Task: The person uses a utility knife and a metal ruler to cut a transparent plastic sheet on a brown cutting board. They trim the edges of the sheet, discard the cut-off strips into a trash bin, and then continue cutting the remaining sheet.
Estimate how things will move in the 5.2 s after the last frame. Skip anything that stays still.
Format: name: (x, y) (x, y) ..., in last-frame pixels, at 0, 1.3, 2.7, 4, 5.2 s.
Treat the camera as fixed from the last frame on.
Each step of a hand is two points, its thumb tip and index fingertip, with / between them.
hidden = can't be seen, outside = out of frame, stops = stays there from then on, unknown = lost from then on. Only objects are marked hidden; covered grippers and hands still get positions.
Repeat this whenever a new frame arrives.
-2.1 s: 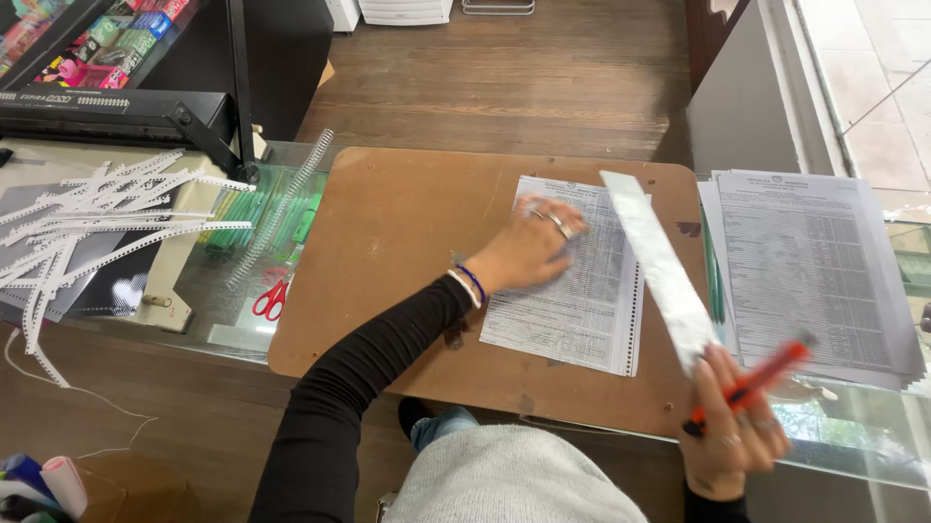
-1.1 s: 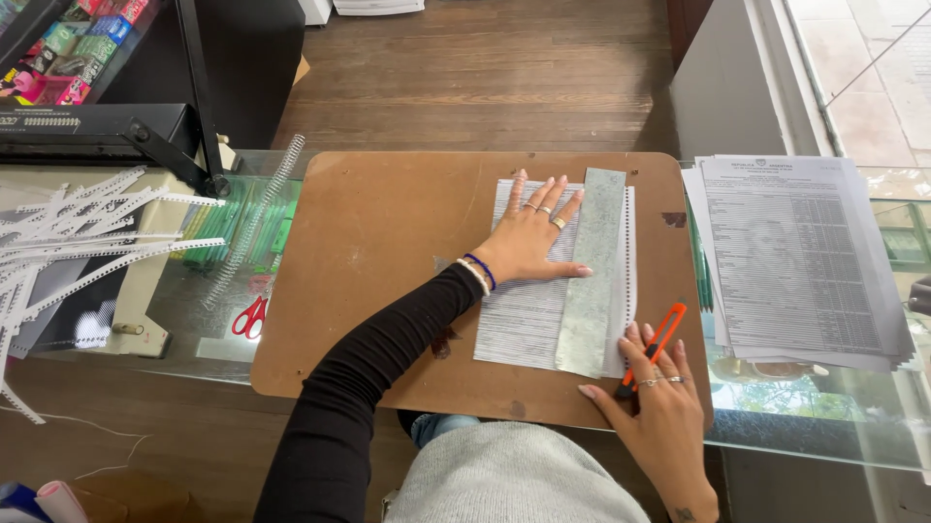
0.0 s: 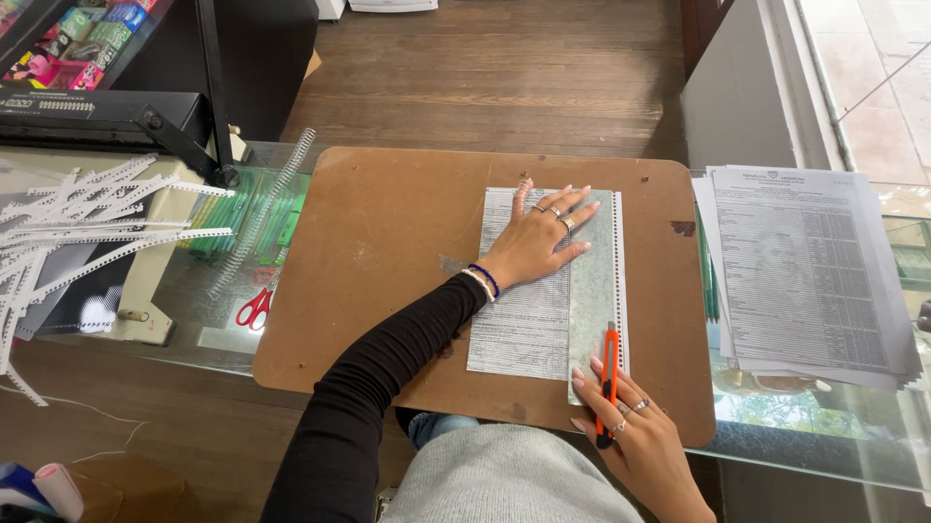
orange utility knife: (608, 384) (631, 429) (641, 412) (623, 215) (631, 426)
left hand: (587, 246)/(596, 205) (594, 293)/(598, 206) (591, 320)/(597, 219) (595, 345)/(597, 229) (592, 346)/(598, 223)
right hand: (579, 418)/(574, 382) (588, 435)/(598, 415) (606, 448)/(602, 409) (622, 233)/(625, 207) (654, 479)/(646, 424)

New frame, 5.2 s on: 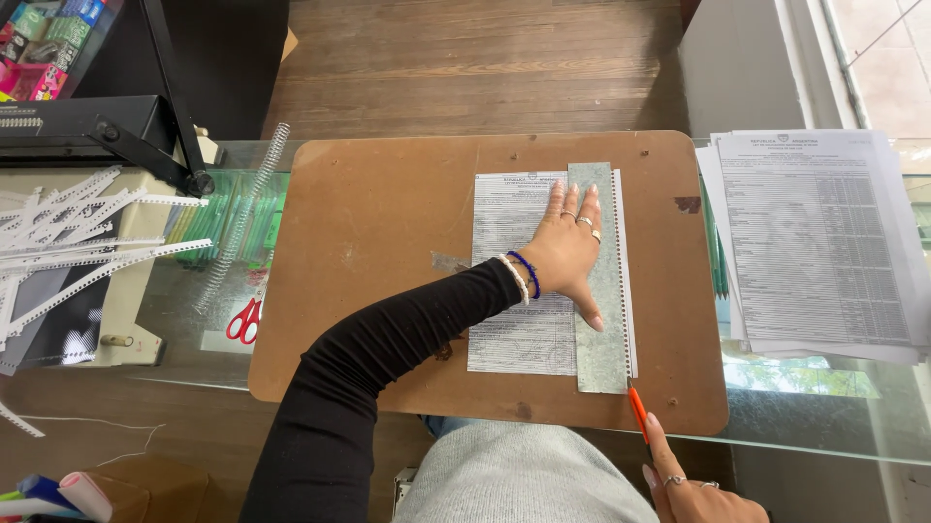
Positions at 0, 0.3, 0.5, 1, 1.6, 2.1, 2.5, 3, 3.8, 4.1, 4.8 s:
metal ruler: (598, 276) (598, 276) (598, 276) (598, 276) (598, 276) (598, 276) (598, 276) (598, 276) (646, 304) (654, 298) (632, 295)
orange utility knife: (640, 415) (650, 399) (667, 395) (742, 410) (748, 383) (729, 418) (675, 384) (638, 386) (740, 439) (764, 433) (725, 422)
printed paper sheet: (550, 273) (550, 273) (550, 273) (550, 273) (550, 273) (550, 273) (550, 273) (550, 273) (538, 275) (539, 274) (523, 277)
perforated paper strip: hidden (624, 268) (629, 272) (685, 273) (677, 284) (673, 257) (275, 210) hidden hidden hidden hidden
left hand: (597, 335)/(597, 205) (596, 333)/(598, 204) (598, 328)/(606, 203) (700, 327)/(708, 318) (694, 340)/(694, 314) (719, 291)/(704, 271) (190, 174)/(207, 156) (58, 263)/(21, 260) (544, 261)/(522, 179) (541, 261)/(520, 175) (500, 213)/(503, 172)
right hand: (665, 466)/(656, 414) (667, 446)/(668, 390) (677, 439)/(684, 383) (750, 451)/(758, 405) (747, 426)/(720, 384) (652, 445)/(665, 412) (609, 414)/(633, 378) (589, 425)/(608, 380) (709, 423)/(696, 406) (744, 424)/(708, 403) (695, 403)/(675, 396)

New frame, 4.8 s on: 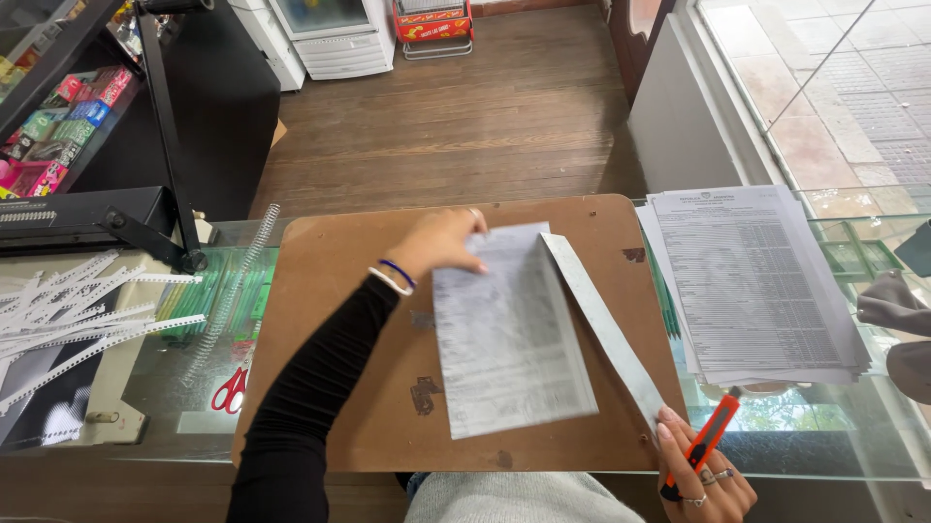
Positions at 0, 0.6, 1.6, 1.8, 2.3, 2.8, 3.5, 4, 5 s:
metal ruler: (605, 334) (592, 350) (622, 353) stops
orange utility knife: (701, 445) (652, 443) (645, 417) stops
printed paper sheet: (509, 330) (713, 163) (748, 296) (746, 299) hidden hidden hidden hidden hidden
stack of printed papers: (752, 283) (752, 283) (752, 283) (752, 283) (751, 281) (766, 232) (857, 361) (890, 361) (907, 374)
left hand: (483, 272)/(483, 235) (709, 226)/(716, 256) (728, 250)/(710, 220) (702, 243)/(668, 210) (698, 205)/(663, 195) (703, 159)/(712, 149) (728, 294)/(742, 279) (769, 285)/(787, 267) (775, 255)/(815, 244)
right hand: (677, 434)/(657, 427) (579, 489)/(604, 442) (682, 447)/(689, 409) (786, 473)/(807, 427) (851, 412)/(817, 372) (812, 371)/(810, 338) (881, 423)/(913, 421) (904, 416)/outside outside

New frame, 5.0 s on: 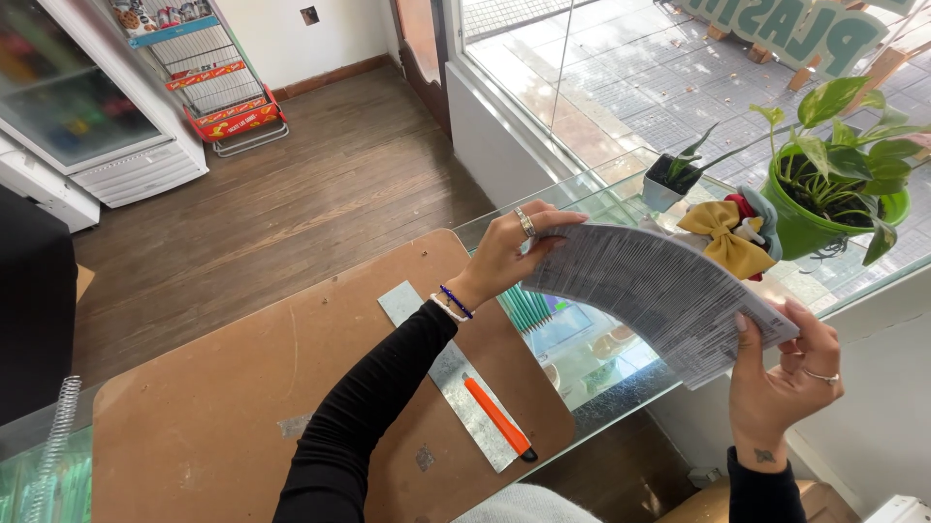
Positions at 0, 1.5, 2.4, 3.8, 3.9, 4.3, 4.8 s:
stack of printed papers: (658, 295) (645, 310) (655, 306) (657, 308) (651, 315) (646, 313) (591, 298)
left hand: (563, 236)/(581, 219) (570, 277)/(572, 252) (571, 303)/(574, 282) (574, 287)/(576, 271) (566, 298)/(571, 273) (559, 294)/(567, 278) (542, 254)/(537, 222)
right hand: (744, 316)/(791, 309) (711, 326)/(761, 318) (689, 337)/(709, 326) (698, 367)/(706, 356) (697, 369)/(726, 345) (703, 373)/(714, 351) (624, 359)/(641, 358)

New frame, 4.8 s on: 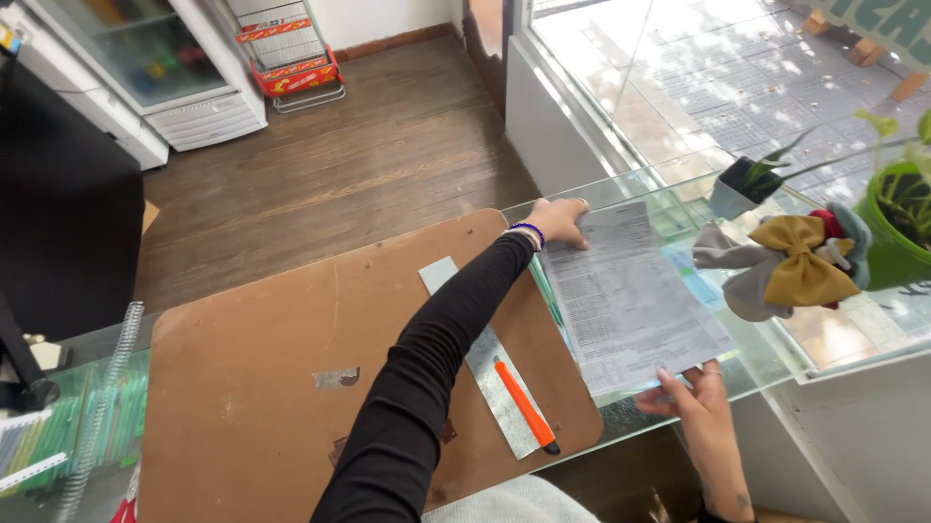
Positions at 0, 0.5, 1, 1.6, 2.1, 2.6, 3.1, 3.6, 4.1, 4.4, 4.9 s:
bunch of perforated paper strips: (34, 455) (34, 455) (34, 455) outside outside outside outside outside outside outside outside
left hand: (588, 248)/(587, 215) (551, 315)/(523, 335) (455, 499)/(487, 449) outside outside outside outside outside outside outside outside
right hand: (661, 370)/(680, 371) (595, 413)/(611, 380) (558, 347)/(537, 334) (316, 462)/(283, 419) outside outside outside outside outside outside outside

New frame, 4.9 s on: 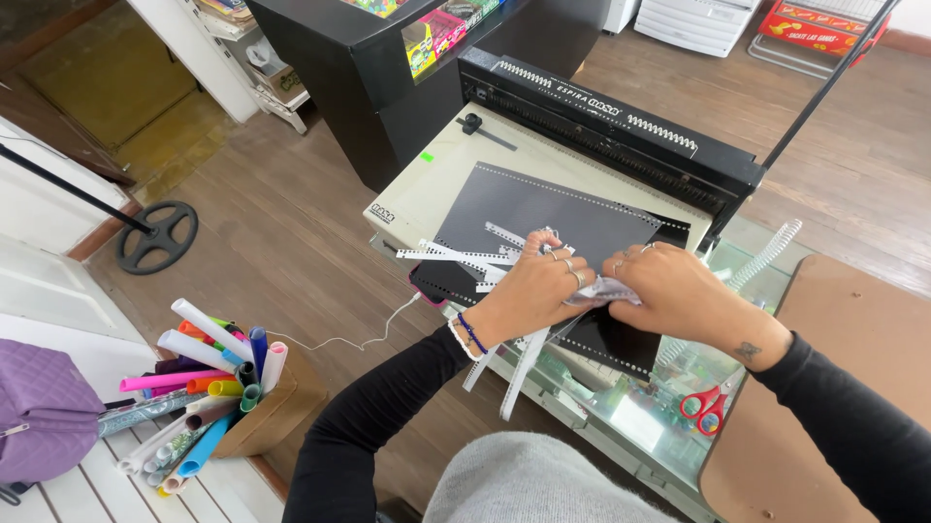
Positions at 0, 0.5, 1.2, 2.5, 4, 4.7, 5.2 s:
bunch of perforated paper strips: (564, 288) (558, 275) (521, 201) (317, 248) (266, 422) outside outside
left hand: (599, 299)/(584, 287) (597, 290)/(576, 243) (531, 209)/(540, 226) (311, 216)/(316, 242) (302, 372)/(327, 394) (368, 504)/(388, 509) outside
right hand: (610, 311)/(625, 296) (594, 257)/(586, 243) (585, 336)/(588, 299) (488, 287)/(488, 274) (269, 388)/(258, 389) (346, 499)/(343, 485) (475, 391)/(481, 397)

